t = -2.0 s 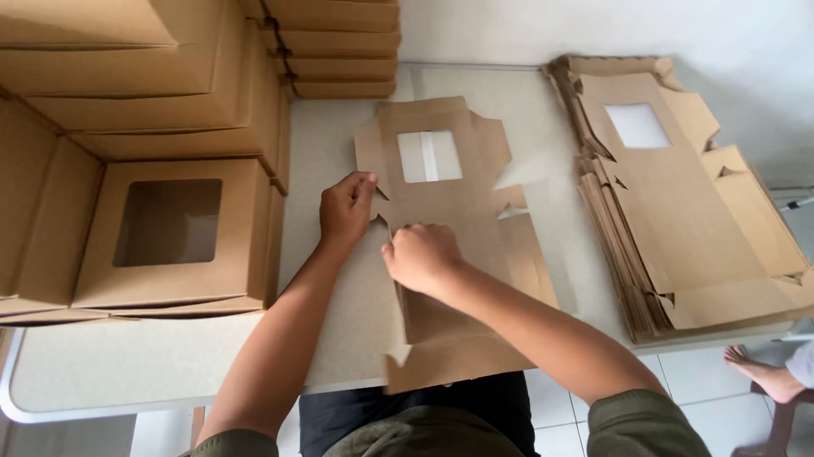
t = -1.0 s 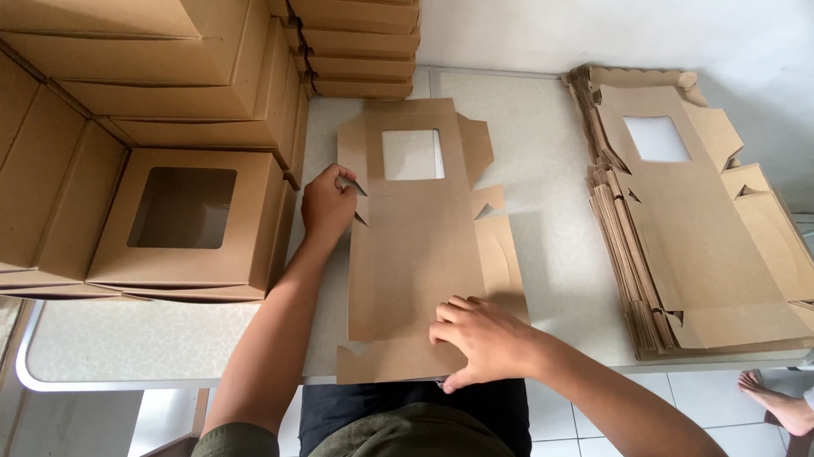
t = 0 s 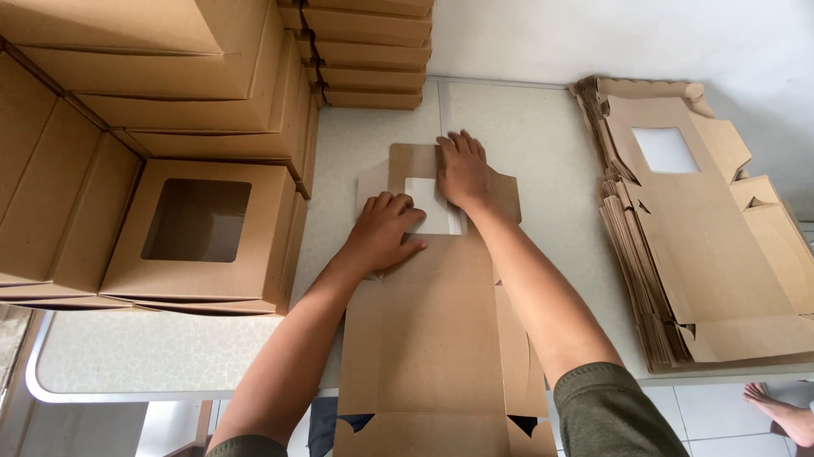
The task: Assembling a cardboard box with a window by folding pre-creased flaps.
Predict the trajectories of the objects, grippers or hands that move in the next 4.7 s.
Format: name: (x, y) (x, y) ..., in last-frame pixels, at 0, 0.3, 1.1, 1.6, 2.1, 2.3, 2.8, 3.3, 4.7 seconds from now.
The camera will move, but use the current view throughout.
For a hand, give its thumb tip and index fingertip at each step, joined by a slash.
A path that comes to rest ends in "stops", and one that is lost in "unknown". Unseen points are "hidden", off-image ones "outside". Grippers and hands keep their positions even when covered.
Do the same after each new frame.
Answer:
left hand: (420, 243)/(423, 219) (423, 244)/(422, 220) (421, 225)/(422, 204) (420, 205)/(416, 187) (421, 181)/(412, 158) stops
right hand: (445, 171)/(440, 141) (451, 173)/(444, 147) (450, 171)/(447, 143) (443, 169)/(443, 152) (446, 168)/(443, 167) (446, 169)/(443, 166) (446, 169)/(443, 167) stops

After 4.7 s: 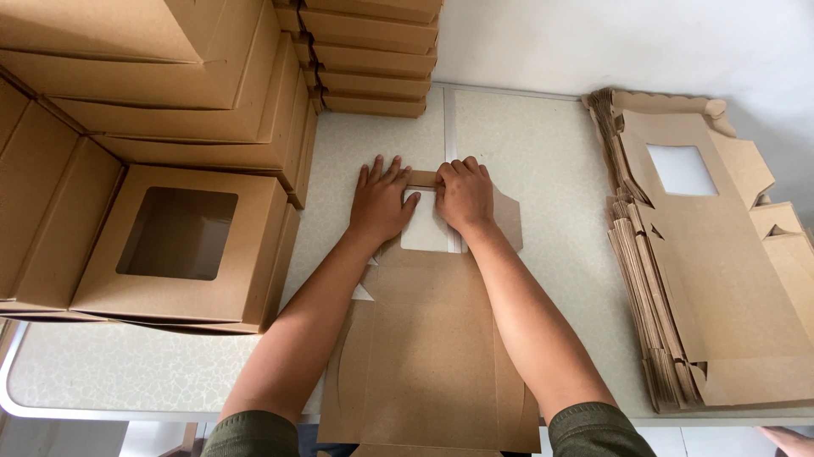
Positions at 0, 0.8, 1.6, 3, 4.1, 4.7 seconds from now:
flat brown cardboard box blank with window: (432, 314) (432, 314) (438, 315) (453, 308) stops
left hand: (417, 193)/(411, 170) (417, 193)/(410, 170) (425, 198)/(411, 173) (439, 212)/(441, 187) (458, 274)/(464, 225) (449, 273)/(461, 221)
right hand: (443, 184)/(441, 184) (442, 185)/(441, 184) (455, 204)/(442, 171) (488, 237)/(487, 194) (485, 227)/(510, 184) (489, 187)/(494, 187)

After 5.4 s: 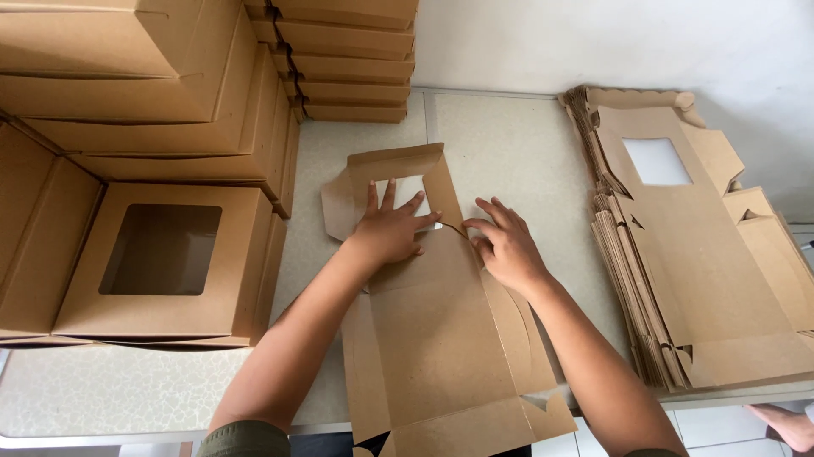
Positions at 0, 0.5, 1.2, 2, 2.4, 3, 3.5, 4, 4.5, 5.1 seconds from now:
flat brown cardboard box blank with window: (430, 292) (421, 278) (430, 271) (427, 268) (427, 268) (428, 267) (428, 267) (429, 267) (423, 258) (413, 244)
left hand: (421, 250)/(436, 218) (420, 233)/(437, 214) (465, 242)/(465, 219) (456, 253)/(457, 243) (457, 254)/(456, 245) (457, 255)/(454, 246) (457, 254)/(458, 245) (461, 253)/(457, 242) (452, 240)/(446, 227) (461, 252)/(447, 214)
right hand: (475, 240)/(465, 226) (469, 239)/(471, 226) (467, 243)/(468, 244) (477, 250)/(481, 249) (479, 249)/(479, 252) (480, 241)/(478, 243) (479, 240)/(479, 241) (482, 238)/(484, 237) (497, 253)/(497, 229) (466, 278)/(475, 281)

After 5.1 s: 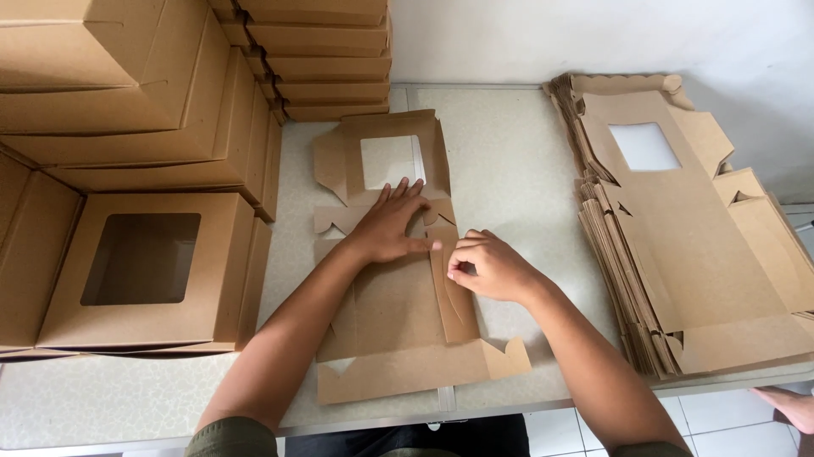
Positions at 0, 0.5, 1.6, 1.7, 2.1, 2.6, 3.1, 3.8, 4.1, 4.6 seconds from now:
right hand: (452, 273)/(461, 276) (464, 263)/(467, 268) (459, 242)/(459, 242) (460, 247)/(459, 248) (460, 248)/(460, 249) (461, 249)/(460, 250) (461, 253)/(461, 255) (481, 333)/(489, 336) (481, 338)/(487, 337) (479, 297)/(486, 303)

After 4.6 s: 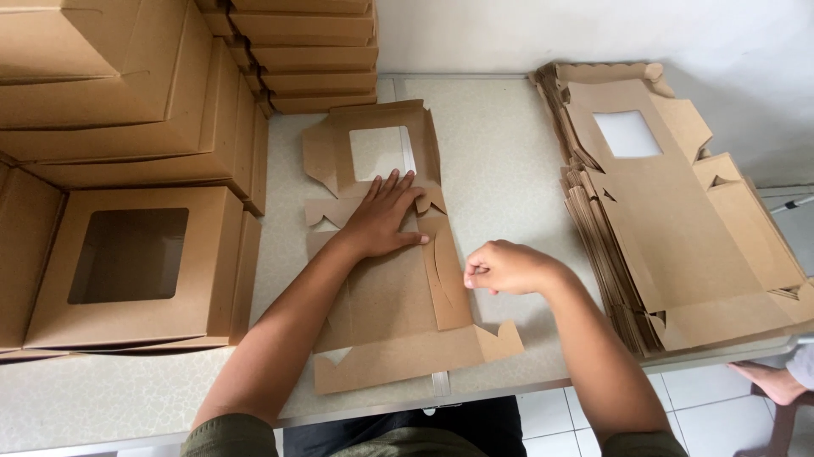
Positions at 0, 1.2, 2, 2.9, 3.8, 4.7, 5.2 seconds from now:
flat brown cardboard box blank with window: (392, 232) (406, 239) (407, 239) (411, 259) (404, 251) stops
left hand: (429, 241)/(424, 195) (468, 360)/(465, 254) (476, 351)/(463, 253) (450, 270)/(446, 251) (368, 199)/(371, 193) (363, 176)/(354, 165) (346, 132)/(310, 114)
right hand: (471, 284)/(477, 290) (502, 360)/(508, 368) (501, 314)/(502, 320) (443, 139)/(440, 124) (378, 181)/(376, 165) stops

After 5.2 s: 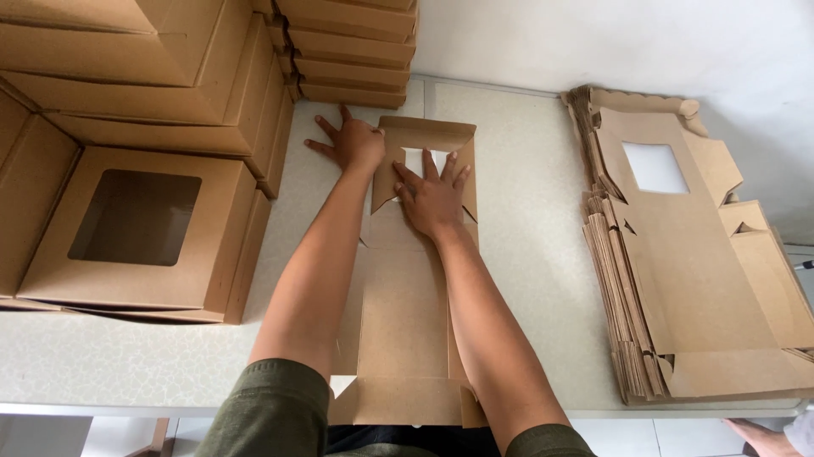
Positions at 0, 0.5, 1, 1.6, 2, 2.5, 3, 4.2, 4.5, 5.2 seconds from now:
flat brown cardboard box blank with window: (415, 258) (416, 257) (415, 258) (414, 255) (415, 255) (414, 255) (414, 254) (420, 253) (420, 253) (422, 242)
left hand: (371, 128)/(338, 105) (352, 151)/(357, 149) (353, 198)/(357, 219) (370, 224)/(370, 225) (366, 239)/(372, 245) (366, 223)/(372, 225) (362, 232)/(368, 234) (377, 252)/(370, 266) (379, 265)/(374, 262) (368, 249)/(366, 254)
right hand: (397, 184)/(396, 167) (399, 184)/(398, 165) (400, 184)/(398, 165) (382, 195)/(398, 165) (379, 228)/(397, 165) (380, 230)/(398, 165) (380, 229)/(398, 166) (382, 227)/(399, 164) (381, 227)/(398, 164) (404, 241)/(420, 182)

